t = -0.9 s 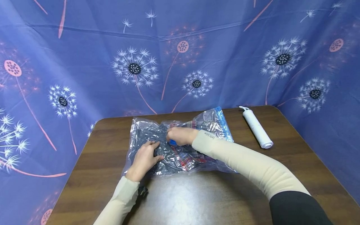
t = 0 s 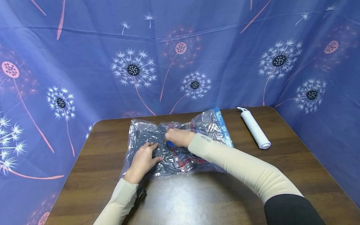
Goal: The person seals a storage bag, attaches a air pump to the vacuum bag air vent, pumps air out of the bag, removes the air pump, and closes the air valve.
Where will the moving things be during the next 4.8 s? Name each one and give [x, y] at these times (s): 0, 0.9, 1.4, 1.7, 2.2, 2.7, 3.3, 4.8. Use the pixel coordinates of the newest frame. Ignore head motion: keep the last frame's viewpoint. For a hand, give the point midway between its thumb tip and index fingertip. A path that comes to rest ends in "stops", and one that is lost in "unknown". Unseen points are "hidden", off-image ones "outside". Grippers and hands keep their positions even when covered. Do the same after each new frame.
right hand: [172, 144] [174, 145] [174, 144] [173, 144] [173, 144] [175, 146] [174, 145] [194, 139]

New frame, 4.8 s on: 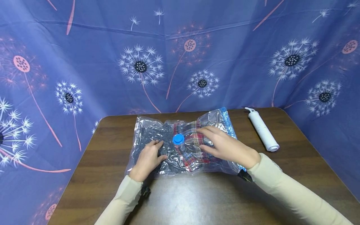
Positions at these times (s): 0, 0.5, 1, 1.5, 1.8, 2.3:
blue round valve cap: [178, 139] [178, 139] [178, 139] [183, 133] [185, 128] hidden
clear vacuum bag of clothes: [184, 144] [184, 144] [185, 144] [189, 139] [191, 134] hidden
left hand: [167, 150] [165, 153] [161, 165] [166, 158] [170, 151] unknown
right hand: [200, 139] [218, 151] [224, 163] [227, 159] [228, 153] unknown

